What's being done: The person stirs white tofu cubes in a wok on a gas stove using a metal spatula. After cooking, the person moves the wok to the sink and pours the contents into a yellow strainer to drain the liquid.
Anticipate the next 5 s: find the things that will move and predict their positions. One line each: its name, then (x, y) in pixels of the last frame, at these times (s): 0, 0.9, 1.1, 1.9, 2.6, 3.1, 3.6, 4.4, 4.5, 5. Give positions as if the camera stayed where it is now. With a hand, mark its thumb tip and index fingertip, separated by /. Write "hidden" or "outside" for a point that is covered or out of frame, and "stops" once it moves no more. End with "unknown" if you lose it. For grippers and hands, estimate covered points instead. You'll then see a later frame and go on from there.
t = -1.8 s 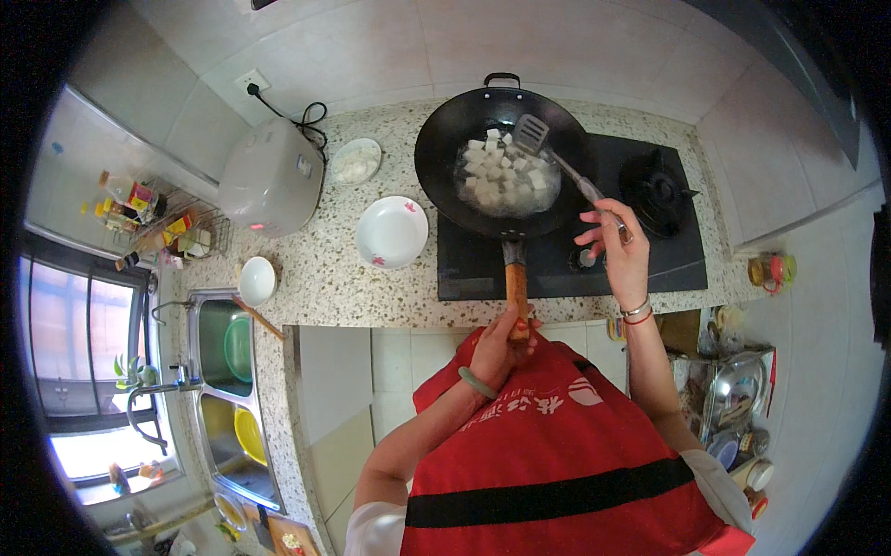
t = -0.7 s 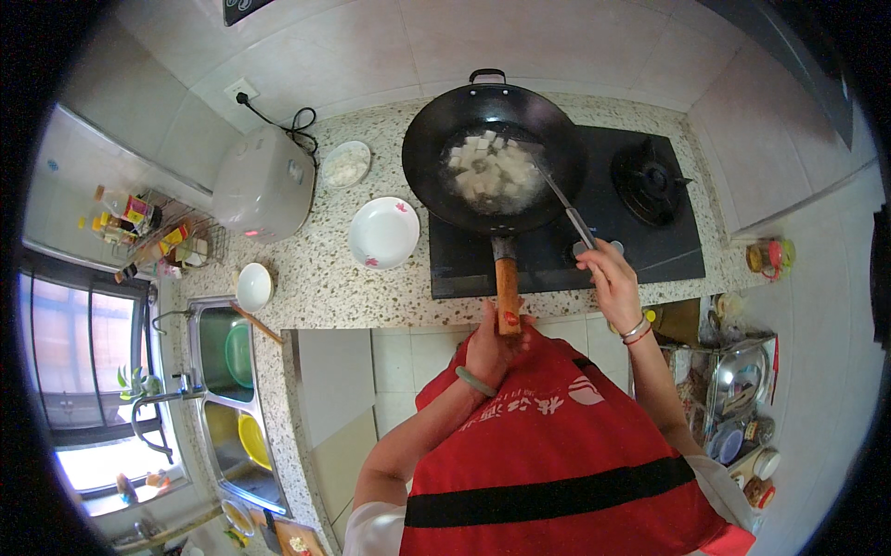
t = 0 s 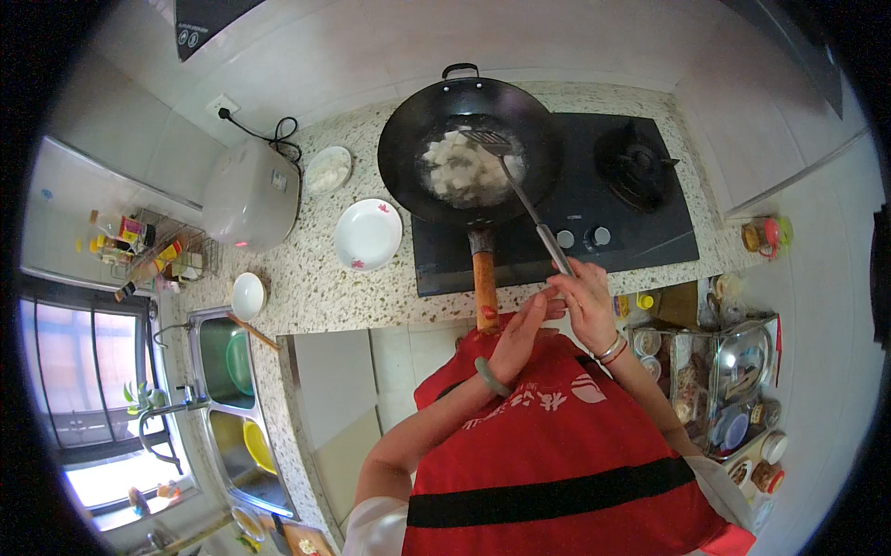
slotted metal spatula: (523, 197) (506, 211) (514, 214) (511, 213) (502, 206) (343, 283) (319, 291) (312, 264) stops
left hand: (540, 298)/(557, 292) (556, 291)/(553, 268) (561, 296)/(559, 273) (555, 295)/(554, 271) (545, 303)/(541, 274) (411, 347)/(410, 323) (345, 337)/(353, 332) (324, 322)/(321, 316) (343, 319)/(348, 317) (506, 277)/(507, 284)
right hand: (567, 289)/(557, 277) (575, 280)/(576, 259) (567, 239)/(581, 238) (554, 228)/(571, 238) (564, 226)/(576, 246) (503, 321)/(510, 328) (475, 336)/(483, 341) (527, 281)/(500, 287) (524, 266)/(490, 278) (503, 257)/(483, 283)

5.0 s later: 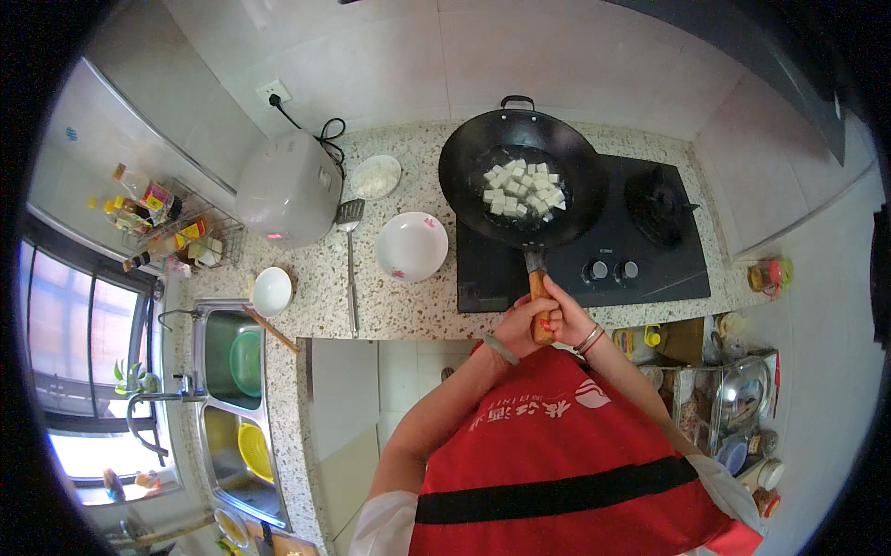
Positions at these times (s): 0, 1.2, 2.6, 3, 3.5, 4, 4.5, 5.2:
black wok with wooden handle: (522, 179) (416, 242) (257, 503) (262, 508) (261, 510) (258, 509) stops
white tofu cubes: (523, 189) (422, 253) (252, 495) (257, 501) (254, 498) (250, 495) stops
left hand: (556, 297)/(555, 304) (493, 397)/(486, 411) (324, 505)/(332, 511) (315, 497)/(324, 502) (310, 498)/(319, 504) (308, 497)/(313, 497) (301, 496)/(306, 496) (294, 495)/(299, 495)
right hand: (550, 280)/(528, 303) (468, 397)/(454, 411) (320, 523)/(335, 522) (319, 515)/(327, 509) (315, 516)/(323, 511) (307, 516)/(316, 513) (301, 515)/(309, 512) (293, 515)/(305, 513)

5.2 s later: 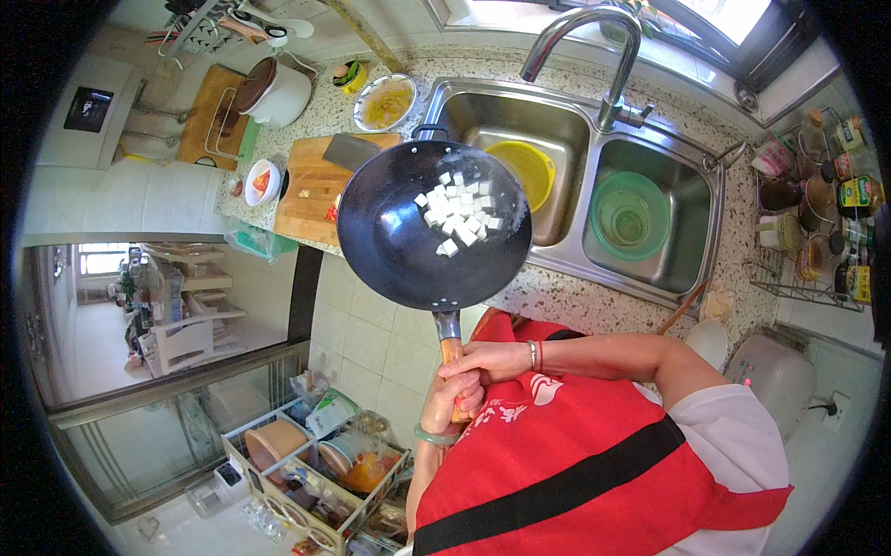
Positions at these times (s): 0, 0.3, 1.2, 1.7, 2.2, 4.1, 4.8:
black wok with wooden handle: (434, 225) (434, 224) (439, 226) (426, 233) (435, 219) (464, 148) (481, 173)
white tofu cubes: (459, 210) (461, 208) (464, 210) (451, 217) (466, 199) (519, 173) (519, 173)
left hand: (471, 373)/(469, 368) (471, 373)/(468, 370) (469, 387)/(466, 386) (464, 391)/(462, 389) (468, 365)/(469, 362) (475, 288)/(470, 282) (458, 307)/(474, 299)
right hand: (441, 369)/(444, 381) (441, 367)/(444, 380) (645, 100)/(645, 119) (552, 225)/(553, 248) (537, 281)/(541, 305) (564, 240)/(558, 267) (567, 258)/(560, 284)

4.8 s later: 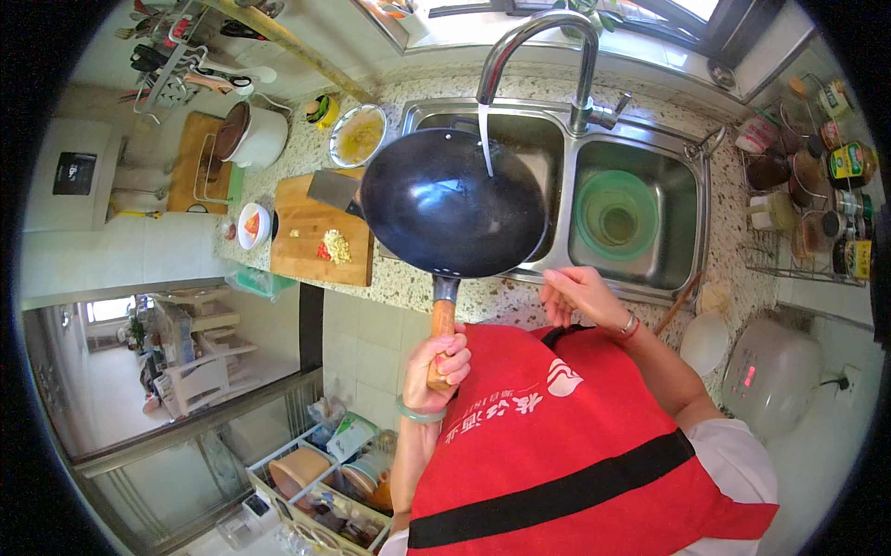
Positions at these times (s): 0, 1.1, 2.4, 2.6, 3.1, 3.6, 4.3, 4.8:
black wok with wooden handle: (452, 203) (458, 174) (440, 181) (445, 173) (410, 168) (399, 165) (384, 173) (376, 185)
left hand: (446, 337)/(460, 327) (455, 328)/(467, 327) (399, 331)/(413, 325) (411, 334)/(426, 324) (394, 323)/(403, 314) (395, 327)/(394, 316) (376, 334)/(384, 323) (373, 340)/(383, 329)
right hand: (549, 275)/(545, 301) (440, 316)/(451, 309) (445, 319)/(445, 328) (581, 210)/(567, 218) (632, 98)/(630, 97) (627, 94)/(621, 91) (616, 134)/(620, 133) (621, 108)/(624, 117)

